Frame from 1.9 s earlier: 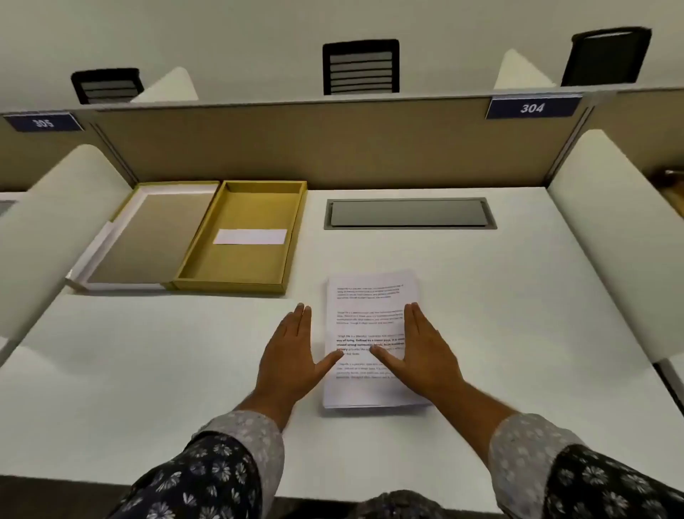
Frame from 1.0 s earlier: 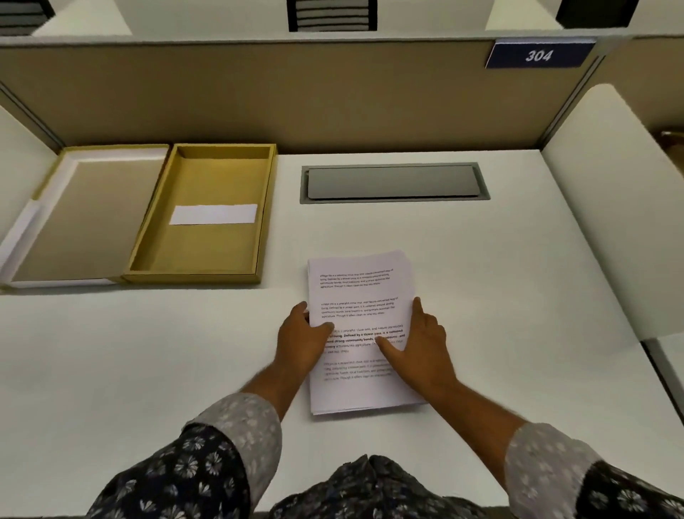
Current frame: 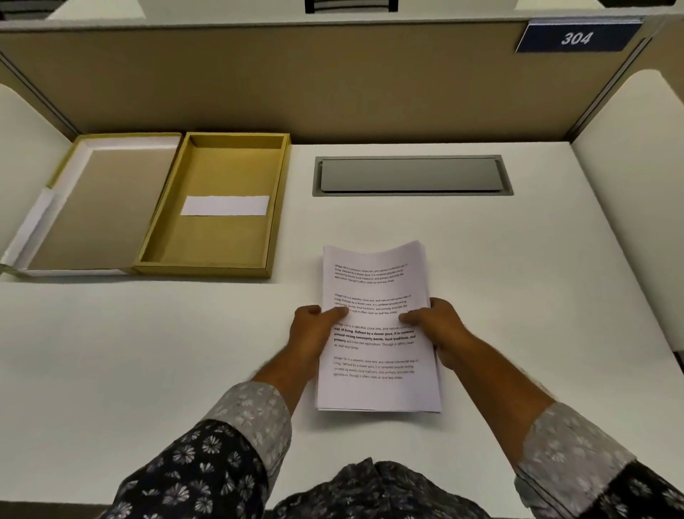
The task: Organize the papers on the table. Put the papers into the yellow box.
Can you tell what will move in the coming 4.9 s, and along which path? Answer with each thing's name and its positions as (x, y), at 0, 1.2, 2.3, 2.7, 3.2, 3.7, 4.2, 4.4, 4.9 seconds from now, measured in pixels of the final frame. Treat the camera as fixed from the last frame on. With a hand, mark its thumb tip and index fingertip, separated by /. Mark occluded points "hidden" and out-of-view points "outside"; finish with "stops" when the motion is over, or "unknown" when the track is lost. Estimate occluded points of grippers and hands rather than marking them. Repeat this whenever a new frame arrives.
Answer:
stack of printed white papers: (376, 322) (369, 292) (374, 285) (371, 280) (343, 280) (253, 249) (220, 209) (215, 195) (222, 201)
left hand: (347, 314)/(336, 314) (336, 314)/(332, 283) (341, 316)/(334, 292) (341, 321)/(335, 300) (312, 320)/(305, 299) (205, 282)/(214, 260) (173, 236)/(174, 218) (175, 221)/(173, 207) (188, 223)/(184, 210)
right hand: (402, 322)/(404, 308) (403, 310)/(407, 270) (399, 304)/(396, 283) (399, 306)/(393, 288) (366, 312)/(370, 288) (274, 278)/(283, 259) (235, 224)/(244, 211) (228, 203)/(241, 195) (231, 209)/(247, 203)

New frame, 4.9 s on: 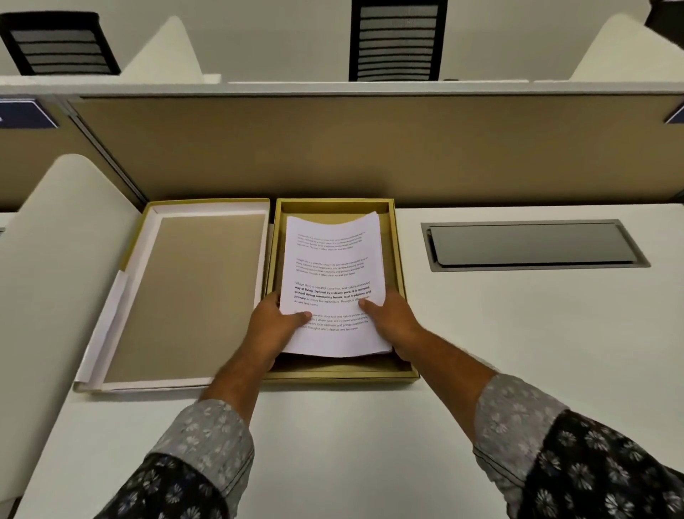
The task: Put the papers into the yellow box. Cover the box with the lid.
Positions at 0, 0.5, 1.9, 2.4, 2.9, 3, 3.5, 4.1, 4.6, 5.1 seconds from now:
yellow box lid with white label: (184, 291) (184, 291) (184, 291) (189, 290) (196, 283) (188, 283) (196, 238) (294, 247) (310, 252) (333, 256)
left hand: (309, 316)/(296, 298) (315, 325)/(296, 285) (216, 373)/(211, 362) (92, 383)/(64, 404) (88, 377)/(77, 370) (74, 370)/(50, 362) (139, 320)/(87, 293) (330, 367)/(288, 315) (237, 348)/(251, 363) (245, 340)/(252, 348)
right hand: (361, 299)/(370, 287) (362, 320)/(378, 283) (328, 336)/(333, 288) (222, 379)/(219, 361) (220, 386)/(202, 373) (215, 387)/(194, 372) (218, 380)/(212, 354) (323, 271)/(352, 243) (358, 283)/(374, 256) (407, 304)/(406, 292)

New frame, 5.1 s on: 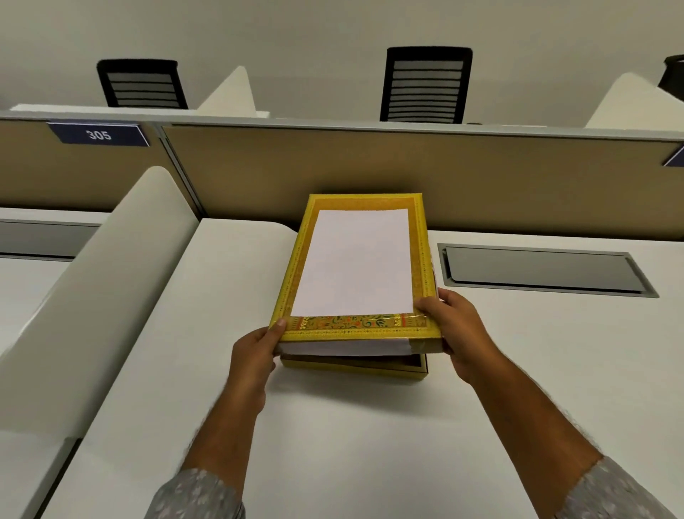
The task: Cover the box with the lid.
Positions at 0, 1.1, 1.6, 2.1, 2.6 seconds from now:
yellow box lid with white label: (358, 263) (359, 289) stops
left hand: (281, 320)/(286, 329) (288, 343)/(285, 335) (289, 325)/(290, 320) (336, 338)/(313, 304) (337, 341)/(325, 312)
right hand: (420, 300)/(420, 292) (411, 341)/(418, 335) (412, 333)/(426, 306) (390, 342)/(409, 308) (390, 342)/(413, 308)

